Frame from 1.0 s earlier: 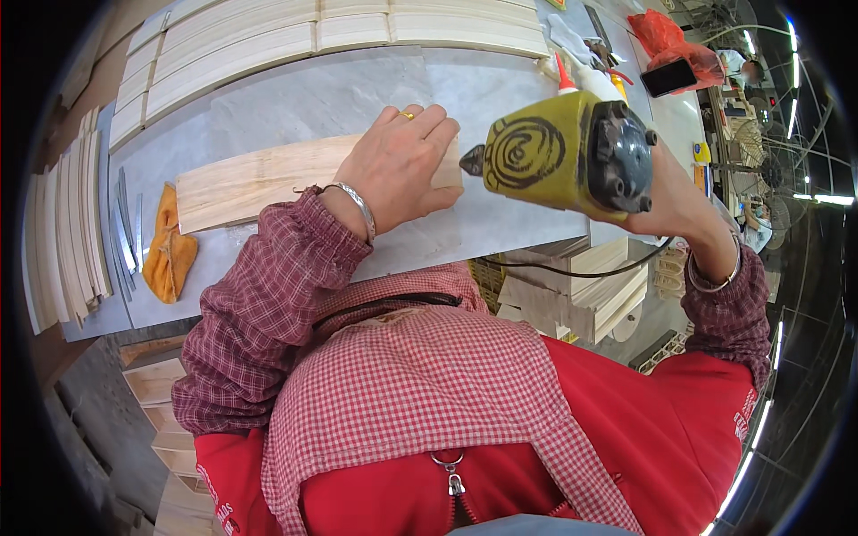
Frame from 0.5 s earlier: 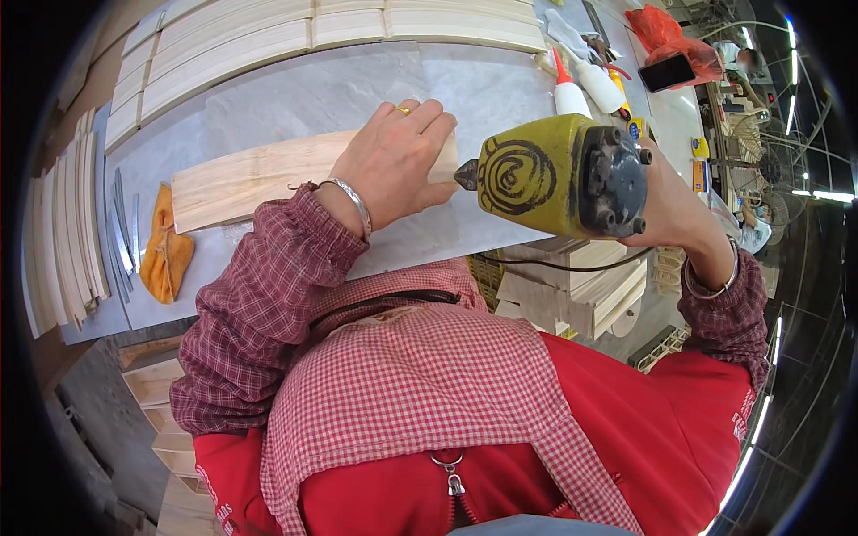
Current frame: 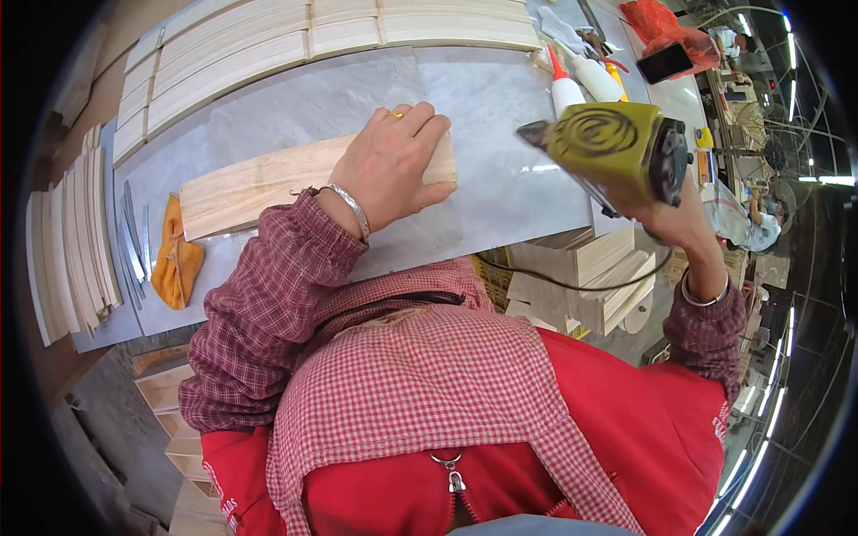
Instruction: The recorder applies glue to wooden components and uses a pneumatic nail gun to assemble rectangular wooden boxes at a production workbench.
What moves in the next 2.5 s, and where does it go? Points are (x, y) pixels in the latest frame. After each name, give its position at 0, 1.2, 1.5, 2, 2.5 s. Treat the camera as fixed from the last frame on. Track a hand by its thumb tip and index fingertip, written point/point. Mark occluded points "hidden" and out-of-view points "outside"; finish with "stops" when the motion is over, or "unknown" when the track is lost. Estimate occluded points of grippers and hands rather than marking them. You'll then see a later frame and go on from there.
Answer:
yellow pneumatic nail gun: (614, 151) (631, 166) stops
rectangular wooden box frame: (314, 174) (343, 168) (350, 163) (354, 162) (370, 180)
left hand: (444, 181)/(444, 127) (238, 244)/(230, 223) (245, 245)/(236, 224) (250, 235)/(237, 219) (269, 257)/(255, 244)
right hand: (618, 187)/(624, 172) (526, 183)/(525, 151) (483, 189)/(484, 169) (482, 173)/(482, 161) (496, 188)/(493, 178)

